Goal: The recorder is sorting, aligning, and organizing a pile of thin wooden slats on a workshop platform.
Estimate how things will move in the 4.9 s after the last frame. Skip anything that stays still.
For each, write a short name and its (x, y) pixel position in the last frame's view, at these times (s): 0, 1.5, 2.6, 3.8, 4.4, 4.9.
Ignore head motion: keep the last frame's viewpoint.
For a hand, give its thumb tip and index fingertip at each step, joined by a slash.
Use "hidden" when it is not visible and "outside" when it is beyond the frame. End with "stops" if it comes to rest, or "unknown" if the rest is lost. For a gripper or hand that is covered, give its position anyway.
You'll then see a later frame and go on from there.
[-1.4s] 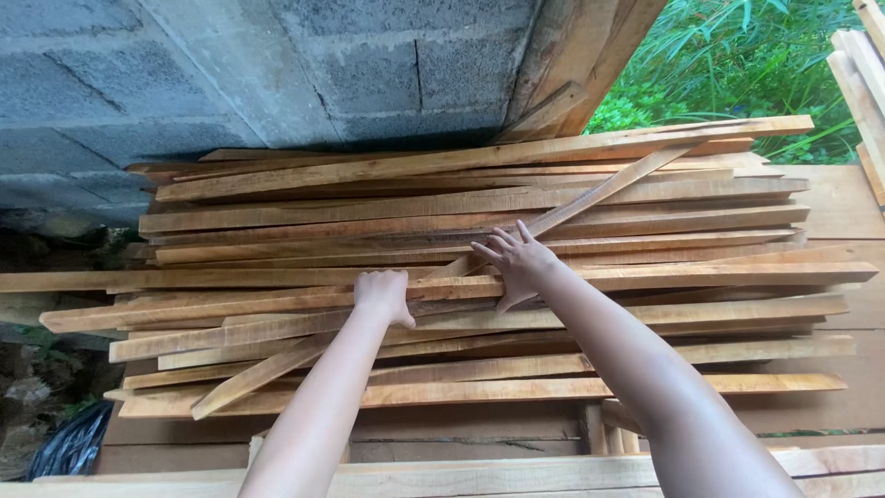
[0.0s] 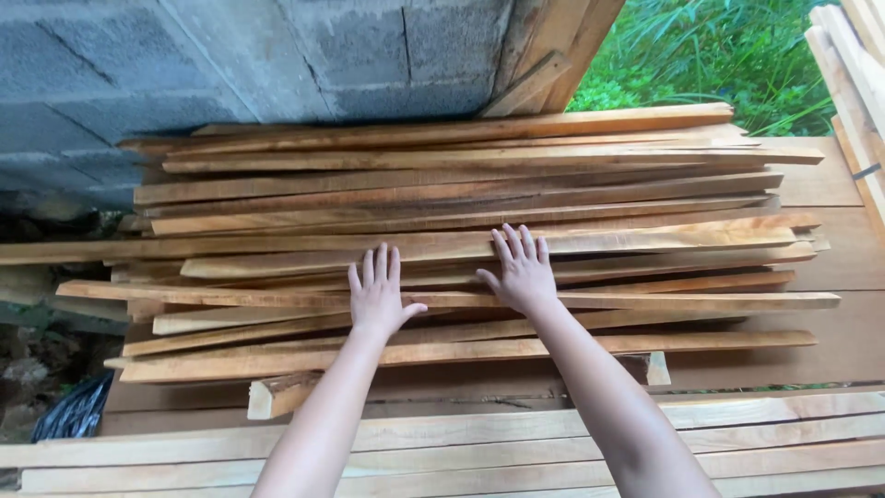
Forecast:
long orange pointed slat: (449, 299) (439, 319) stops
pale slat with tapered knotted tip: (442, 429) (453, 398) (452, 408) (445, 411) (437, 410) (446, 407)
left hand: (424, 311)/(393, 247) (441, 454)/(425, 395) (434, 442)/(427, 405) outside/(438, 416) outside/(436, 413) outside/(436, 416)
right hand: (477, 269)/(497, 225) (483, 418)/(499, 399) (479, 431)/(491, 404) (439, 408)/(477, 414) (448, 423)/(461, 405) (448, 415)/(460, 406)

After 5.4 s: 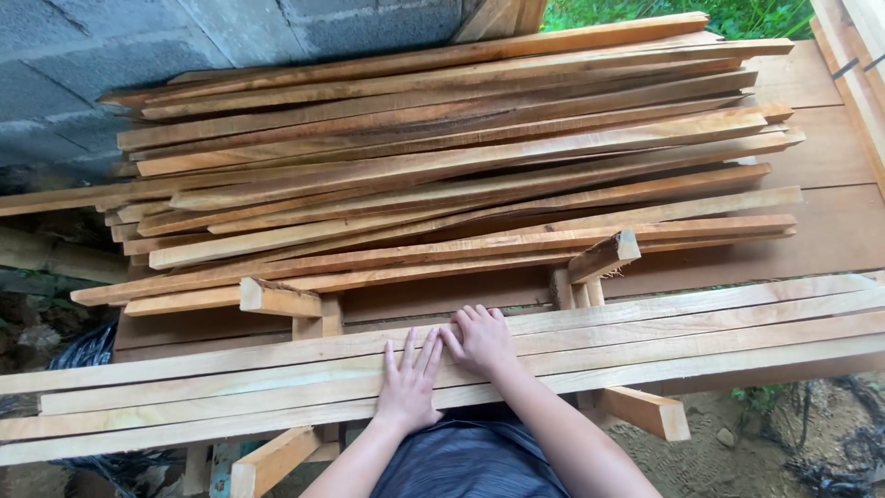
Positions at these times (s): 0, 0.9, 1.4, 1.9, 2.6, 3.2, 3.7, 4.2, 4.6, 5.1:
pale slat with tapered knotted tip: (442, 333) (404, 339) (413, 330) (430, 336) (460, 331) (529, 324) (539, 313) (602, 325) (615, 306) (617, 314)
pale slat with greenish streak: (449, 356) (449, 356) (428, 366) (431, 372) (400, 339) stops
pinkish tan slat: (449, 376) (449, 376) (431, 379) (433, 386) (437, 364) (437, 364) (437, 364) (528, 365) (588, 345) (609, 357)
cream square-ended slat: (449, 397) (421, 415) (439, 410) (432, 411) (436, 383) (436, 383) (436, 383) (533, 384) (604, 364) (652, 379)
left hand: (440, 412)/(435, 338) (398, 407)/(415, 426) (387, 394)/(403, 384) (391, 386)/(406, 397) (567, 377)/(523, 326) (565, 344)/(525, 305) (568, 330)/(522, 293) (720, 322)/(662, 287) (730, 311)/(682, 279) (731, 313)/(680, 289)
right hand: (442, 327)/(457, 323) (425, 353)/(452, 327) (437, 361)/(453, 328) (435, 366)/(452, 327) (644, 307)/(639, 277) (648, 329)/(673, 288) (669, 320)/(687, 285) (848, 327)/(882, 322) (859, 313)/(878, 306) (793, 315)/(793, 302)

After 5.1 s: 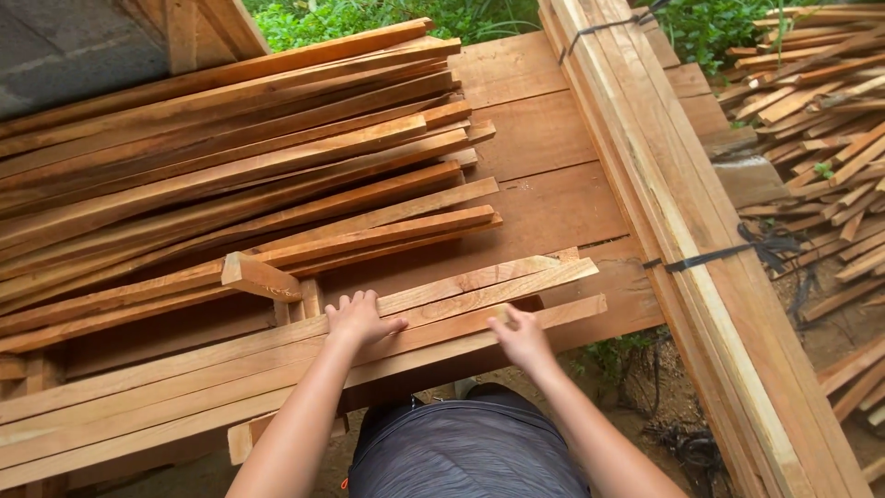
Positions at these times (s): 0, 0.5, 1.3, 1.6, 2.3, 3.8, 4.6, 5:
pale slat with tapered knotted tip: (249, 344) (240, 338) (247, 344) (249, 344) (230, 349) (208, 344) (199, 331) (198, 335)
pale slat with greenish streak: (270, 360) (261, 354) (247, 367) (229, 367) stops
pale rough-sawn slat: (567, 256) (567, 256) (567, 256) (567, 256) (489, 275) (455, 285) (438, 275) (435, 273)
tan slat with rounded end: (553, 317) (553, 317) (553, 317) (553, 317) (553, 317) (510, 332) (487, 341) (482, 335)
left hand: (406, 324)/(374, 303) (401, 314)/(375, 298) (389, 295)/(373, 310) (387, 292)/(373, 310) (390, 290)/(376, 314) (413, 296)/(396, 294) (415, 284)/(394, 269) (419, 285)/(419, 285)
right hand: (488, 317)/(507, 300) (573, 271)/(584, 260) (483, 307)/(488, 291) (543, 277)/(547, 265) (523, 280)/(539, 269) (540, 301)/(578, 299) (444, 352)/(432, 360) (438, 344)/(430, 345)

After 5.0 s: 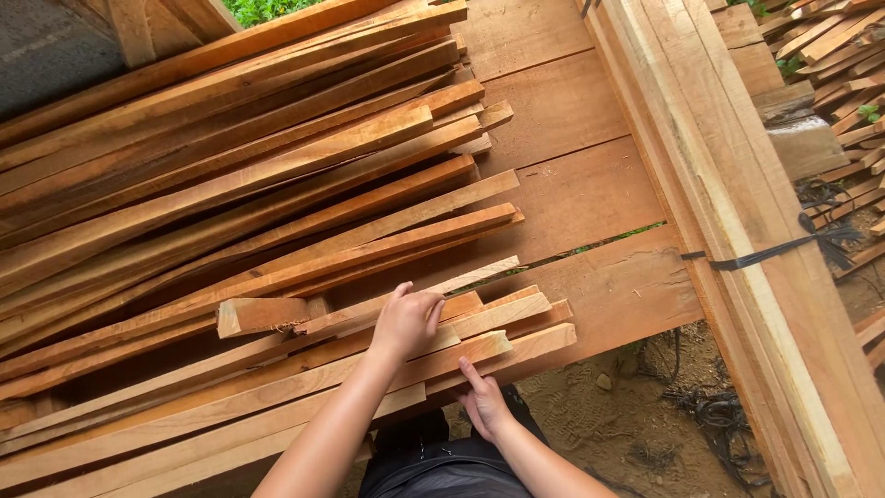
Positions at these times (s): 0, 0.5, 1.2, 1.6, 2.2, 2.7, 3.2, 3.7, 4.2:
pinkish tan slat: (249, 427) (249, 427) (249, 427) (249, 427) (249, 427) (249, 427) (249, 427) (249, 427) (267, 424)
tan slat with rounded end: (514, 351) (519, 352) (520, 352) (517, 355) (539, 350) (548, 341) (525, 351) (490, 380) (452, 384)
orange slat: (456, 307) (450, 304) (457, 305) (453, 307) (474, 301) stops
left hand: (441, 303)/(440, 302) (449, 319)/(433, 311) (471, 341)/(424, 301) (462, 325)/(429, 315) (489, 316)/(449, 314) (499, 313)/(485, 294) (487, 400)/(460, 316) (466, 400)/(447, 332) (464, 401)/(440, 332)
right hand: (465, 361)/(454, 355) (467, 359)/(456, 355) (465, 357)/(457, 350) (461, 360)/(448, 356) (483, 352)/(473, 351) (563, 339)/(577, 348) (577, 335)/(581, 321) (557, 352)/(558, 321) (507, 353)/(531, 321)

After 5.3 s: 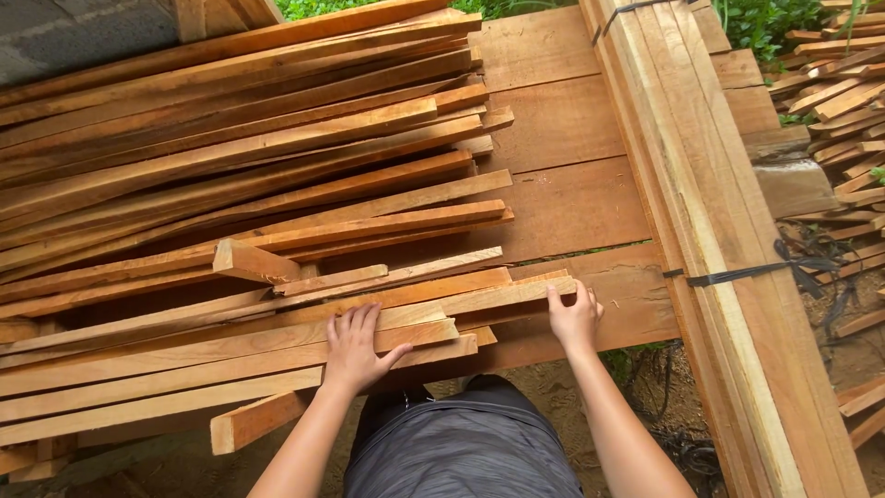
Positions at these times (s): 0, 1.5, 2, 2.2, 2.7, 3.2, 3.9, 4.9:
light tan saw-marked slat: (523, 292) (479, 291) (454, 296) (454, 296) (454, 296) (447, 298) (451, 296) (463, 293)
left hand: (410, 348)/(375, 302) (409, 307)/(395, 294) (412, 298)/(401, 288) (411, 298)/(403, 287) (413, 301)/(403, 281) stops
right hand: (547, 288)/(575, 279) (511, 282)/(527, 272) (476, 270)/(489, 275) (498, 261)/(501, 269) (483, 280)/(492, 272) (477, 285)/(499, 261) (481, 294)/(481, 282) (507, 234)/(495, 253)

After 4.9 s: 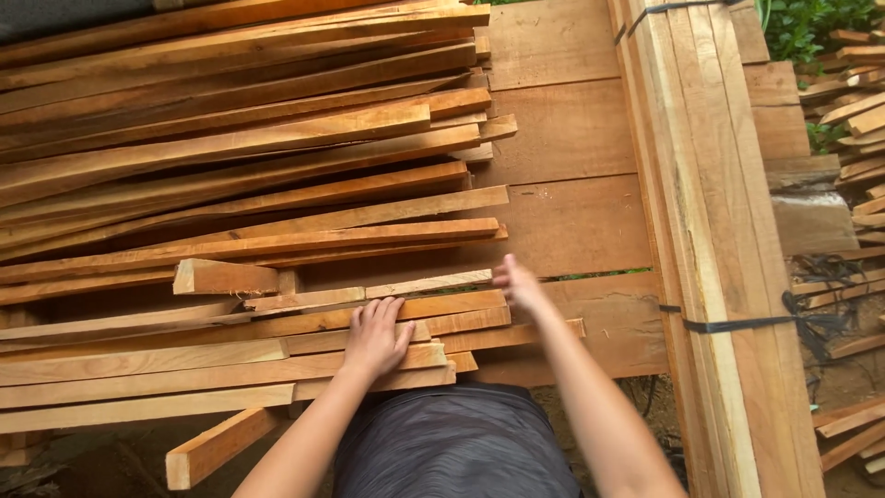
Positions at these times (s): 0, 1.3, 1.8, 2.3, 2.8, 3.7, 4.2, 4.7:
tan slat with rounded end: (404, 379) (404, 379) (404, 379) (404, 379) (410, 373) (447, 370) (447, 370) (468, 358)
reddish brown slat: (526, 333) (480, 338) (482, 335) (482, 346) stops
left hand: (412, 323)/(399, 296) (415, 324)/(400, 295) (416, 325)/(400, 295) (414, 324)/(400, 294) (417, 323)/(402, 294) (415, 327)/(399, 296) (404, 316)/(403, 299) (398, 323)/(394, 316)
right hand: (513, 252)/(499, 268) (524, 288)/(503, 295) (513, 279)/(486, 297) (543, 302)/(510, 299) (462, 358)/(466, 364) (505, 283)/(497, 298) (505, 279)/(504, 281) (424, 370)/(438, 327)

